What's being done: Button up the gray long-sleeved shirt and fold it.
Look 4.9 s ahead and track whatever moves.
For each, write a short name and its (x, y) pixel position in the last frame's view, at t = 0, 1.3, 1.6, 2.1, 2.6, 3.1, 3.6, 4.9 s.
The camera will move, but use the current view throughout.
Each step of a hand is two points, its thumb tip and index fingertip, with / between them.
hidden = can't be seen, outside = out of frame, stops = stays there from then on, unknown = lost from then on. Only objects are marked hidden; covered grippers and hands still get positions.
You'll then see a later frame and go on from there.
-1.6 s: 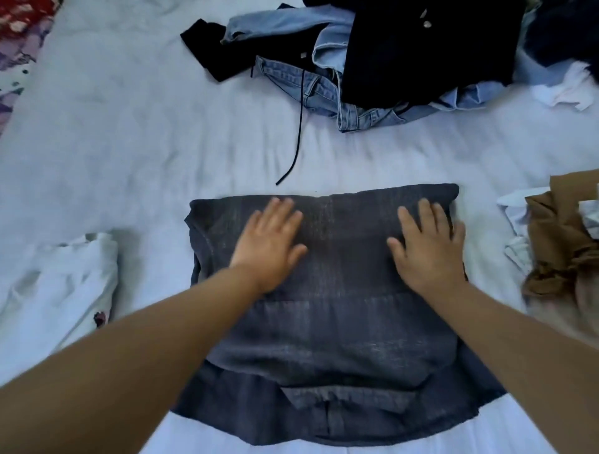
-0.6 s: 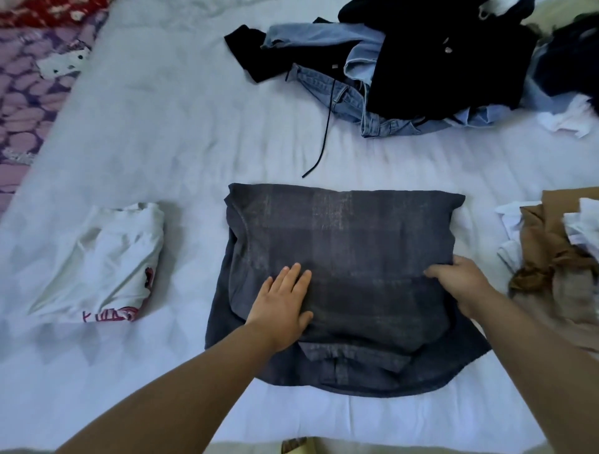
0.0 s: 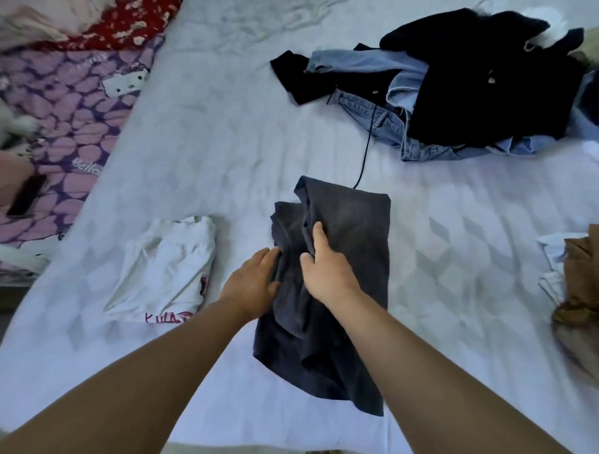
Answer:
gray long-sleeved shirt: (332, 290) (329, 310) (328, 300) (328, 304) (327, 323) (324, 338) (334, 351) (190, 268)
left hand: (279, 278)/(276, 242) (328, 247)/(306, 216) (326, 239)/(306, 214) (295, 222)/(297, 217) (265, 324)/(299, 295) (293, 323)/(284, 328) (292, 340)/(271, 287) (175, 288)/(130, 283)
right hand: (305, 250)/(318, 216) (341, 240)/(362, 219) (352, 232)/(373, 209) (362, 230)/(369, 218) (380, 339)/(373, 325) (356, 326)/(359, 334) (348, 356)/(390, 306) (181, 259)/(171, 233)

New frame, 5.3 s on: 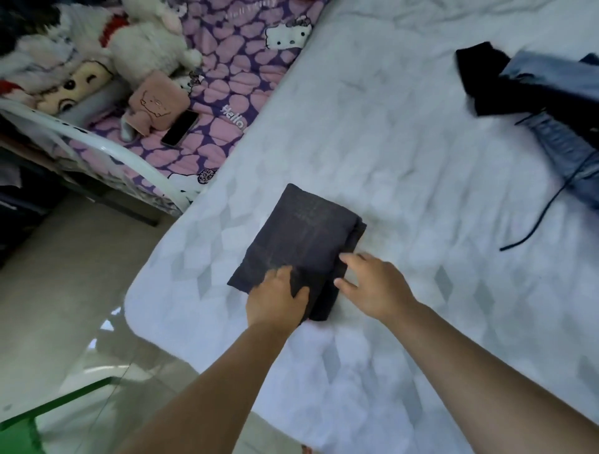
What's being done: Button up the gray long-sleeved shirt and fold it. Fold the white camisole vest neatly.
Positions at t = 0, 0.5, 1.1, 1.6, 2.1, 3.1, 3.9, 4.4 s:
black trousers: outside outside outside outside outside outside (525, 401) (501, 396)
left hand: (304, 283)/(288, 264) (482, 367)/(455, 330) outside outside outside outside outside (518, 400)/(556, 330)
right hand: (336, 275)/(340, 253) outside/(585, 427) outside outside outside outside outside outside

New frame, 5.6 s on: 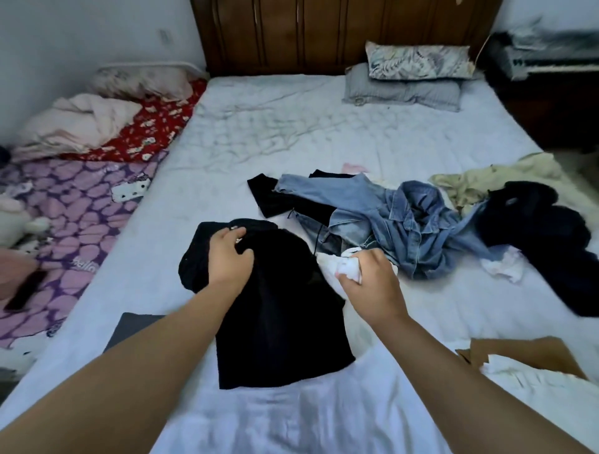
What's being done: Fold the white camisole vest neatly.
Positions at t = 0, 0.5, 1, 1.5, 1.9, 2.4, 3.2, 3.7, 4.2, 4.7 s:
white camisole vest: (341, 273) (313, 325) (307, 371) (332, 393) (339, 398) (360, 396) (376, 452) outside (370, 449) (369, 448)
black trousers: (281, 318) (268, 320) stops
black denim shorts with silver button: (206, 251) (223, 259) stops
left hand: (246, 251)/(246, 231) (308, 295)/(309, 309) (308, 377)/(291, 351) (235, 346)/(253, 349) (249, 344)/(262, 356) (291, 335)/(301, 325) outside outside outside outside
right hand: (340, 269)/(350, 260) (308, 322)/(326, 297) (340, 338)/(321, 314) (341, 406)/(362, 442) (403, 446)/(373, 382) (473, 404)/(458, 380) outside outside outside outside

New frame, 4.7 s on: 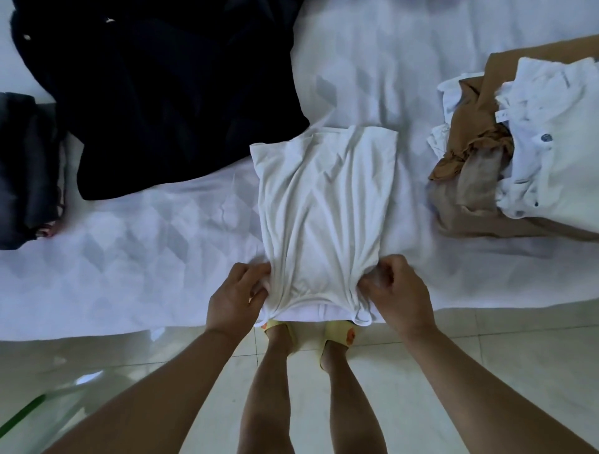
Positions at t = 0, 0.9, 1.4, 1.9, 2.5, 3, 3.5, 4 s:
white camisole vest: (323, 217) (325, 219) (325, 216) (322, 212) (311, 184) (308, 192) (314, 256) (317, 257)
left hand: (264, 289)/(270, 268) (227, 285)/(243, 265) (234, 285)/(239, 273) (261, 168)/(251, 158) (205, 91)/(207, 91) (216, 160)/(216, 153) (225, 314)/(220, 316) (263, 213)/(263, 185)
right hand: (361, 278)/(374, 270) (418, 266)/(414, 251) (398, 275)/(404, 267) (373, 166)/(379, 156) (414, 92)/(413, 94) (411, 157)/(398, 154) (414, 295)/(402, 293) (377, 220)/(373, 201)

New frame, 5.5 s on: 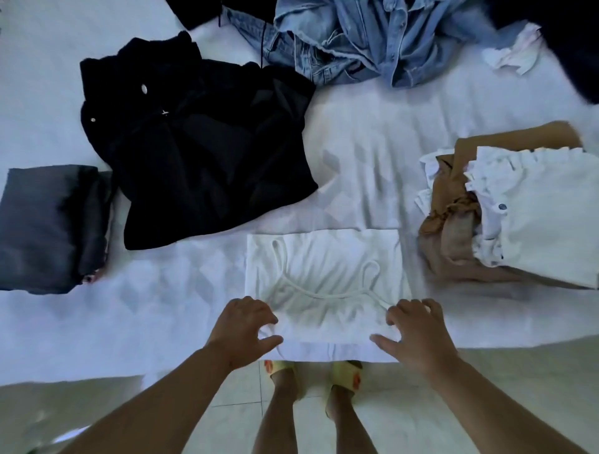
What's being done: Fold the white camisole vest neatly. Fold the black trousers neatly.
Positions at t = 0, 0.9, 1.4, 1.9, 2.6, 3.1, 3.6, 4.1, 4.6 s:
white camisole vest: (326, 283) (342, 295) (299, 286) (289, 278) (287, 283) (342, 279) (560, 200) (513, 219) (510, 205)
left hand: (277, 334)/(273, 330) (387, 249)/(417, 240) (321, 232)/(329, 240) (227, 254)/(249, 256) (268, 291)/(268, 260) (329, 271)/(320, 223) outside/(598, 112) (510, 240)/(521, 214) (523, 247)/(520, 201)
right hand: (376, 338)/(395, 334) (395, 308)/(410, 318) (325, 312)/(340, 316) (240, 311)/(256, 304) (301, 301)/(296, 265) (371, 274)/(371, 235) outside (565, 262)/(549, 226) (545, 226)/(542, 223)

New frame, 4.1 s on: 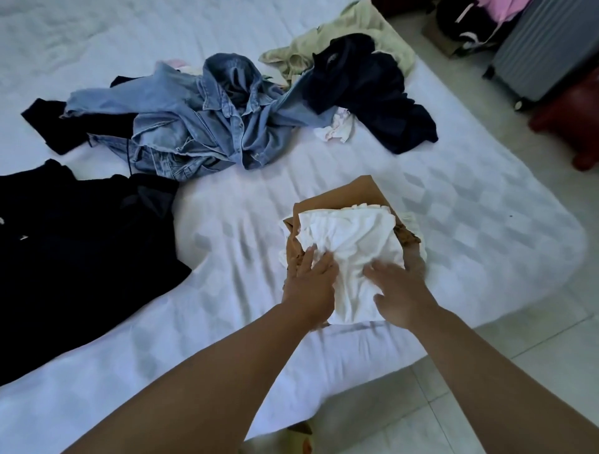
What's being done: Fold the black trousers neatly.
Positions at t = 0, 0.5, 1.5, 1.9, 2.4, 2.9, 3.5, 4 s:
white camisole vest: (354, 257) (349, 247) (338, 235) stops
black trousers: (84, 276) (84, 276) (89, 269) (83, 284) (106, 324) (140, 322) (66, 359) outside
left hand: (329, 283)/(337, 259) (337, 287)/(331, 249) (102, 321)/(92, 289) (115, 322)/(122, 315) (155, 370)/(157, 354) (142, 300)/(149, 286) (57, 400)/(83, 392) outside
right hand: (374, 290)/(361, 263) (353, 264)/(358, 260) (145, 306)/(153, 300) (158, 309)/(166, 308) (164, 330)/(174, 334) (192, 318)/(199, 321) (96, 335)/(113, 328) outside

